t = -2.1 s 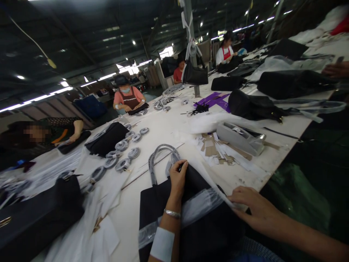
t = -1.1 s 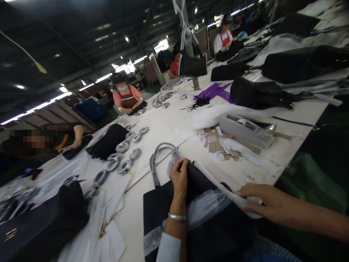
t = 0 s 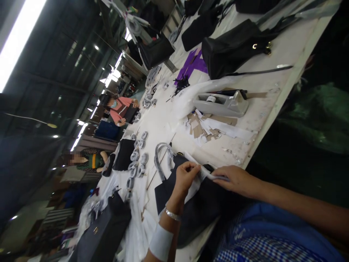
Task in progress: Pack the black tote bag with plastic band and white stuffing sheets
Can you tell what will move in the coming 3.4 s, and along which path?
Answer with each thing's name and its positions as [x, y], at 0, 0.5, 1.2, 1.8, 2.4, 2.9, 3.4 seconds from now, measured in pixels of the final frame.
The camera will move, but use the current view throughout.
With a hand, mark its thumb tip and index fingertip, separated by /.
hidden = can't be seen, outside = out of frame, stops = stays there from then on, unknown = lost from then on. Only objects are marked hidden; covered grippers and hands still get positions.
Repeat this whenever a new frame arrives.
white stuffing sheet: [205, 172] [209, 176] [205, 174] [201, 170] [201, 167] stops
left hand: [200, 165]/[199, 170] [192, 178]/[187, 167] [199, 187]/[189, 173] [193, 187]/[188, 173] [192, 180]/[189, 172] stops
right hand: [214, 180]/[212, 182] [227, 186]/[220, 184] [215, 171]/[215, 166] [212, 177]/[209, 173] [183, 157]/[192, 158] [181, 154]/[190, 157] [185, 158]/[189, 157]

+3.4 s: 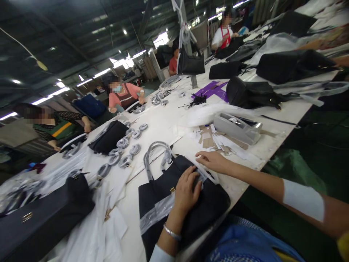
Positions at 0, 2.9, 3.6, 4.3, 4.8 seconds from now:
white stuffing sheet: hidden outside [106, 240] [122, 212] [125, 213]
black tote bag: [180, 204] [176, 188] stops
left hand: [199, 183]/[200, 175] outside [101, 239]/[105, 231] [125, 208]/[125, 208] [132, 215]/[133, 207]

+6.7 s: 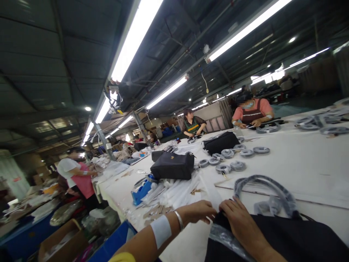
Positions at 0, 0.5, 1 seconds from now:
white stuffing sheet: [213, 203] [218, 199] [221, 202]
black tote bag: [270, 240] [275, 239] [285, 261]
left hand: [217, 216]/[214, 215] [215, 221]/[213, 218] [222, 213]/[219, 208]

